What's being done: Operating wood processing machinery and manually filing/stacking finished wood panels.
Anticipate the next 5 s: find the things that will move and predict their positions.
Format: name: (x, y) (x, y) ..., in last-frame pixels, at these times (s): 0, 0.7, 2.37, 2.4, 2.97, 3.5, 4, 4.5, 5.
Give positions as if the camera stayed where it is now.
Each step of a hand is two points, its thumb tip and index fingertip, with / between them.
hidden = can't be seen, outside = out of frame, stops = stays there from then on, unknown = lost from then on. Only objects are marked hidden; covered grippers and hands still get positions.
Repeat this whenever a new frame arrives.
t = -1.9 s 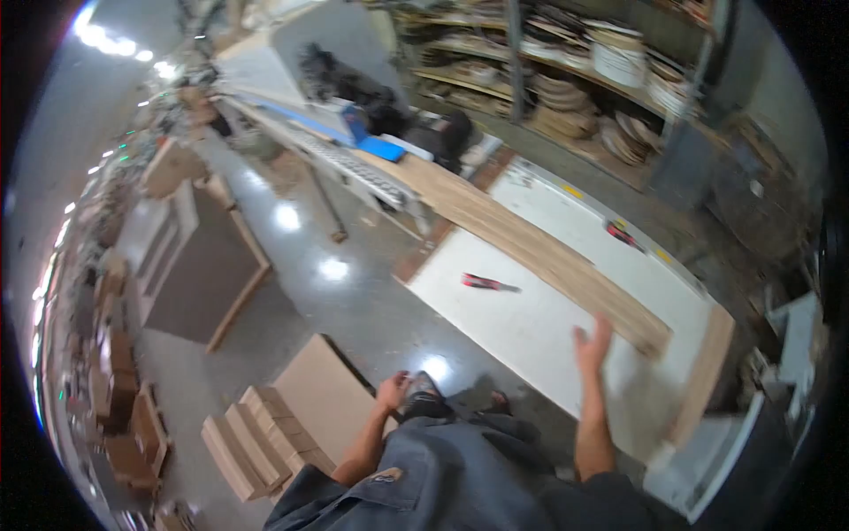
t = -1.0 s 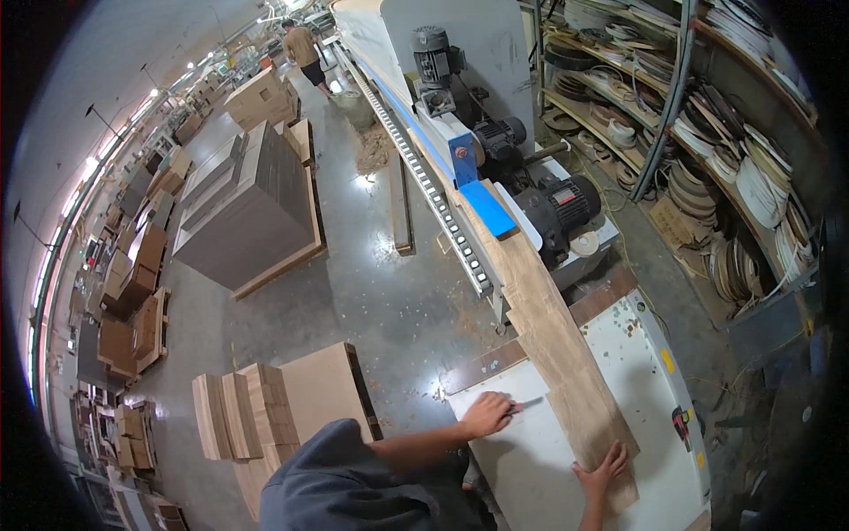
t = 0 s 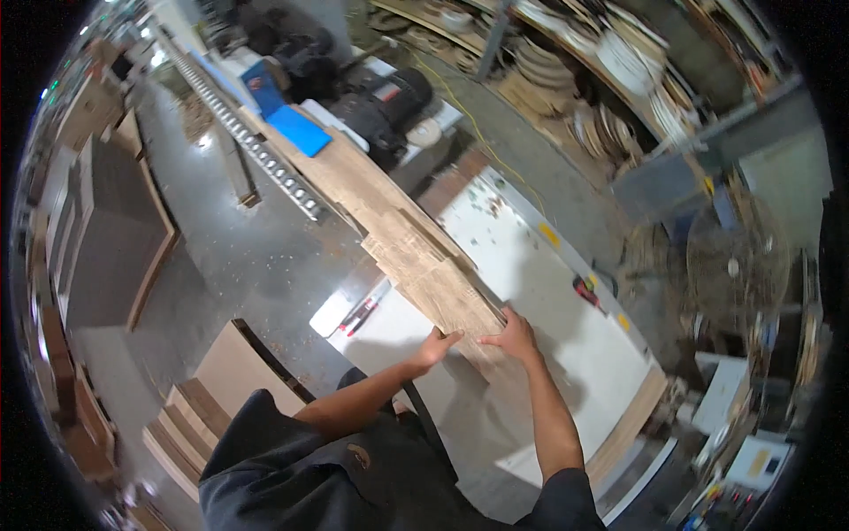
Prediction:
bundle of narrow oak-look panels: (467, 319) (481, 379) (508, 389) (507, 388) (503, 385) (514, 397) (565, 438) (561, 450) (543, 457)
left hand: (463, 329)/(454, 326) (452, 236)/(436, 218) (436, 321)/(435, 302) (434, 320)/(435, 302) (428, 317)/(433, 300) (488, 401)/(513, 374) (505, 420)/(522, 396) (503, 429)/(525, 395) (498, 429)/(519, 395)
right hand: (481, 341)/(502, 312) (489, 395)/(507, 385) (539, 435)/(560, 423) (537, 433)/(557, 421) (540, 432)/(560, 422) (547, 434)/(567, 422) (597, 481)/(626, 457) (599, 508)/(641, 473) (559, 499)/(624, 471)

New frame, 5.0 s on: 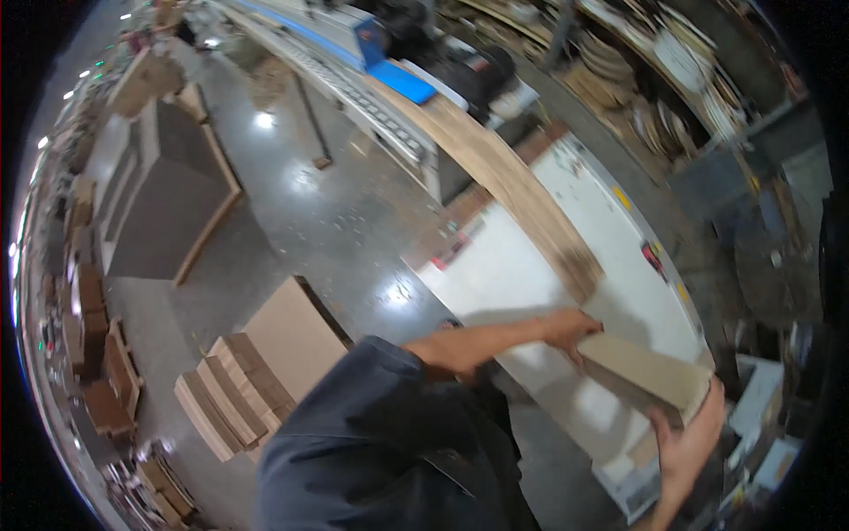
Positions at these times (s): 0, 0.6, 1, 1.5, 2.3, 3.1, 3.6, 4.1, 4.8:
red-handled metal file: (455, 244) (455, 244) (513, 265) (689, 320) (704, 316) (666, 398) (662, 377) (671, 292) (670, 346)
bundle of narrow oak-look panels: (634, 374) (659, 381) (671, 388) (670, 368) (685, 369) (674, 373) (673, 376) (672, 381) (680, 366)
left hand: (578, 369)/(598, 335) (456, 272)/(446, 260) (510, 281)/(503, 277) (713, 313)/(702, 316) (718, 335)/(699, 313) (663, 420)/(680, 370) (664, 403)/(673, 363) (678, 326)/(679, 292) (680, 378)/(688, 343)
right hand: (652, 415)/(710, 376) (645, 406)/(695, 383) (654, 401)/(694, 387) (656, 383)/(693, 367) (694, 369)/(697, 365) (661, 384)/(701, 367) (661, 385)/(703, 368) (658, 395)/(698, 378) (671, 376)/(708, 358)

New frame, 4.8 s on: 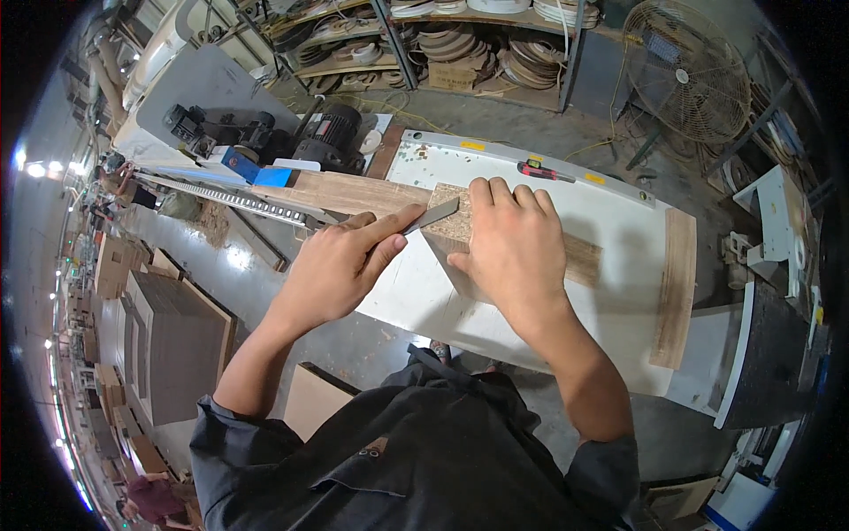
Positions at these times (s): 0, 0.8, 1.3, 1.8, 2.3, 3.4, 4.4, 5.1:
red-handled metal file: (415, 224) (419, 175) (405, 261) (431, 176) hidden (393, 258) hidden hidden
bundle of narrow oak-look panels: (451, 232) (454, 239) (459, 238) (457, 248) (452, 251) (471, 285) (292, 470) (285, 477)
left hand: (401, 240)/(413, 208) (419, 187)/(444, 157) (398, 275)/(427, 257) (449, 173)/(438, 169) (427, 229)/(448, 204) (438, 336)/(433, 306) (324, 529)/(327, 515) (322, 513)/(343, 514)
right hand: (465, 248)/(481, 202) (466, 255)/(484, 208) (469, 256)/(490, 209) (467, 270)/(488, 208) (470, 269)/(488, 211) (518, 226)/(527, 171) (245, 413)/(251, 404) (250, 460)/(253, 444)

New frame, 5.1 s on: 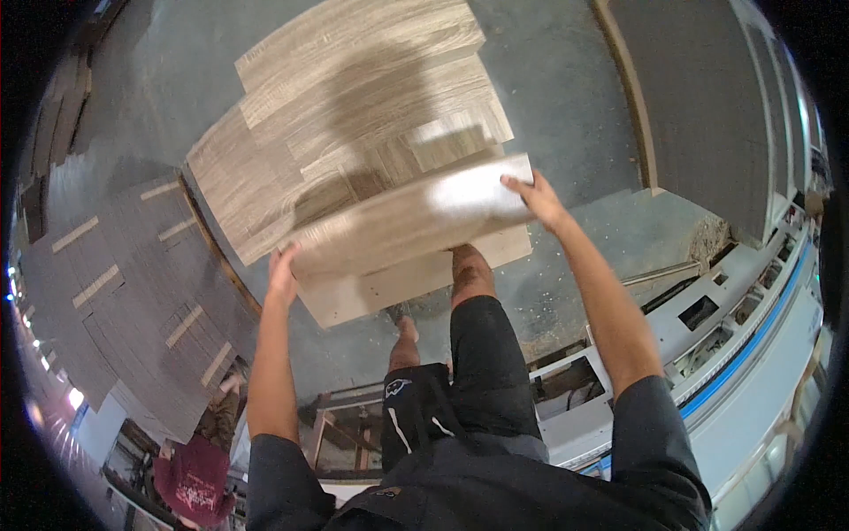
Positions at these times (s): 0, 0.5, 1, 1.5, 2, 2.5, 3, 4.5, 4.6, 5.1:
bundle of narrow oak-look panels: (409, 219) (385, 122) (388, 126) (385, 129) (384, 134) (380, 126) (383, 120) hidden hidden hidden
left hand: (297, 243)/(284, 245) (292, 177)/(284, 182) (293, 160)/(313, 159) (284, 165)/(280, 174) (286, 161)/(290, 171) (281, 165)/(288, 172) (293, 178)/(309, 175) (422, 480)/(423, 476) (415, 487)/(420, 489) (428, 489)/(435, 497)
right hand: (502, 175)/(523, 175) (477, 91)/(508, 90) (481, 79)/(463, 95) (473, 82)/(476, 82) (490, 74)/(487, 77) (489, 74)/(495, 75) (488, 70)/(483, 92) (346, 362)/(348, 355) (343, 381)/(345, 373) (293, 413)/(298, 412)

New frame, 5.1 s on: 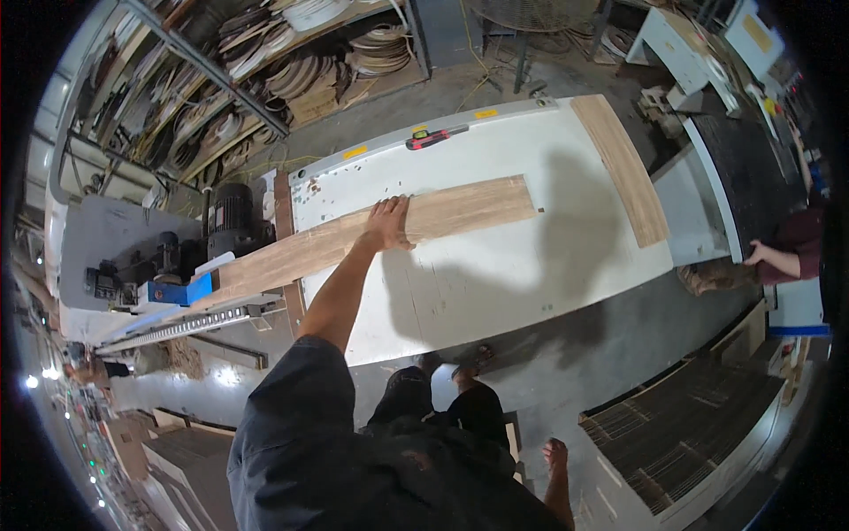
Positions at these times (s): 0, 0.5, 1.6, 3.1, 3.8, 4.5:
bundle of narrow oak-look panels: (431, 216) (329, 249) (462, 312) (448, 320) (452, 321) (457, 300)
left hand: (409, 251)/(403, 197) (320, 250)/(312, 240) (458, 314)/(452, 307) (417, 280)/(415, 279) (285, 232)/(285, 240) (468, 267)/(467, 277)
right hand: (557, 438)/(551, 436) (535, 400)/(542, 395) (482, 306)/(479, 303) (487, 304)/(478, 271) (480, 311)/(481, 287) (479, 296)/(476, 264)

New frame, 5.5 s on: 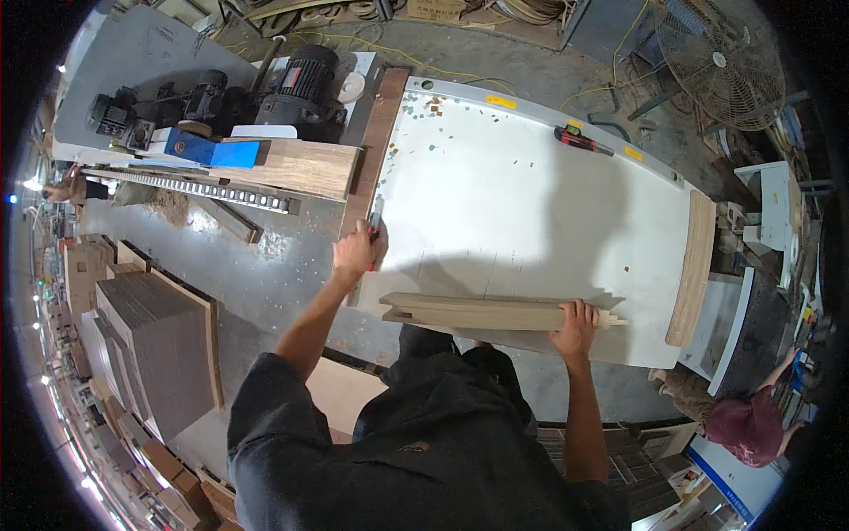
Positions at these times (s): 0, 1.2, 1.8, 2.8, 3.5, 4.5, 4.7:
bundle of narrow oak-look panels: (497, 315) (522, 304) (508, 317) (528, 309) (525, 307) (540, 308) (560, 312)
left hand: (378, 237)/(362, 228) (563, 287)/(549, 283) (397, 321)/(370, 281) (398, 310)/(403, 282) (395, 302)/(401, 282) (498, 327)/(499, 292) (501, 330)/(498, 298)
right hand: (555, 329)/(564, 307) (557, 318)/(577, 289) (587, 329)/(606, 300) (593, 324)/(610, 302) (591, 320)/(600, 306) (600, 322)/(615, 297) (617, 330)/(632, 302)

